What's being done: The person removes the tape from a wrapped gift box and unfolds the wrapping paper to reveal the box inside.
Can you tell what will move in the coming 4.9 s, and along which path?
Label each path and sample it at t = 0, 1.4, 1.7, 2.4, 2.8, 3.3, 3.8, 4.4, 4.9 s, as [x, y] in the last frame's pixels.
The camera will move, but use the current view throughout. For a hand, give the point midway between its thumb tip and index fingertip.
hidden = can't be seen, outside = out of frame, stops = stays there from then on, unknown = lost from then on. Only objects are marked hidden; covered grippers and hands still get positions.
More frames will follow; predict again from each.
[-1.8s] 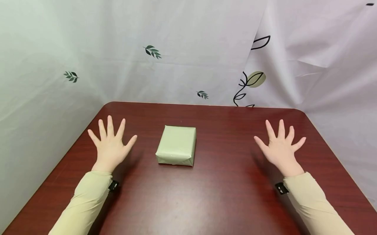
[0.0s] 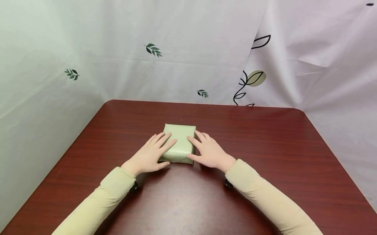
gift box wrapped in light green paper: [178, 144] [180, 142] [182, 140] [182, 139] [182, 144] [181, 137] [178, 140] stops
left hand: [170, 152] [170, 154] [171, 152] [165, 142] [163, 135] [160, 126] [161, 129] stops
right hand: [184, 147] [188, 146] [193, 137] [200, 129] [195, 134] [198, 128] [193, 130] stops

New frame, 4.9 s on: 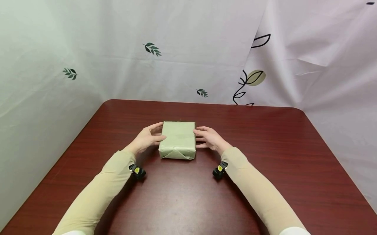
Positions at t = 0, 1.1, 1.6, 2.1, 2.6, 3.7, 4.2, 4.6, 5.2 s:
left hand: [161, 130] [164, 133] [164, 135] stops
right hand: [192, 129] [187, 126] [176, 137] [174, 138] [175, 137] [181, 135] [187, 132] [193, 132] [200, 133]

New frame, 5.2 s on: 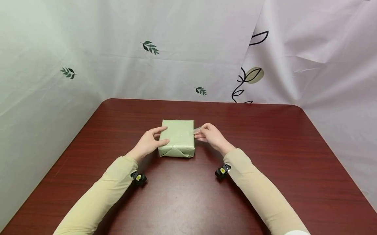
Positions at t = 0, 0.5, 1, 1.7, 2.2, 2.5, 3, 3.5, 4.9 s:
right hand: [198, 131] [198, 134] [191, 139] [189, 142] [194, 139] [195, 133] stops

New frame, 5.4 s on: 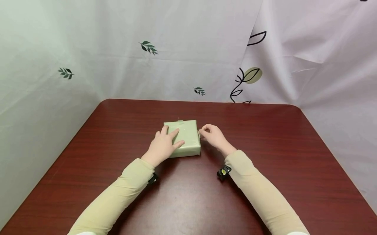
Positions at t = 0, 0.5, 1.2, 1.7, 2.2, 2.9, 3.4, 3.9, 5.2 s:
gift box wrapped in light green paper: [182, 138] [182, 138] [182, 138] [182, 138] [183, 138] [182, 138] [181, 139] [185, 143] [195, 149]
left hand: [178, 136] [178, 136] [196, 141] [195, 145] [195, 145] [196, 145] [180, 129] [173, 130] [192, 138]
right hand: [198, 133] [200, 133] [201, 133] [211, 136] [214, 137] [202, 137] [194, 139] [198, 136] [202, 129]

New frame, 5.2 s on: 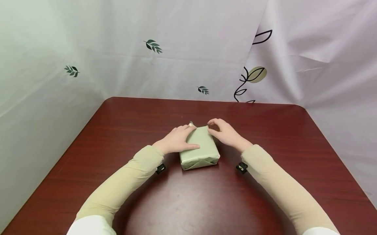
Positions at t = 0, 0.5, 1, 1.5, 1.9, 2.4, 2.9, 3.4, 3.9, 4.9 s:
gift box wrapped in light green paper: [198, 148] [200, 147] [200, 141] [198, 139] [196, 136] stops
left hand: [195, 137] [195, 138] [193, 138] [197, 141] [197, 141] [197, 141] [197, 141] [197, 141] [197, 141] [207, 127]
right hand: [205, 128] [209, 153] [218, 136] [215, 130] [214, 122] [209, 131] [210, 130] [212, 131] [212, 131] [218, 134]

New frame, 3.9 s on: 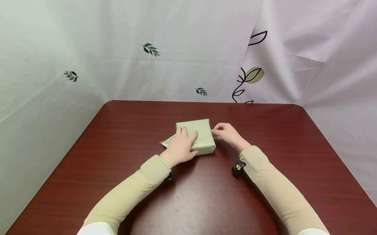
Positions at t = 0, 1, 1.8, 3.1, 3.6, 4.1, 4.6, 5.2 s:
left hand: [196, 143] [205, 129] [205, 129] [197, 135] [189, 138] [176, 141] [174, 139] [172, 132]
right hand: [211, 132] [216, 134] [226, 140] [210, 135] [209, 138] [209, 138] [208, 138] [206, 143]

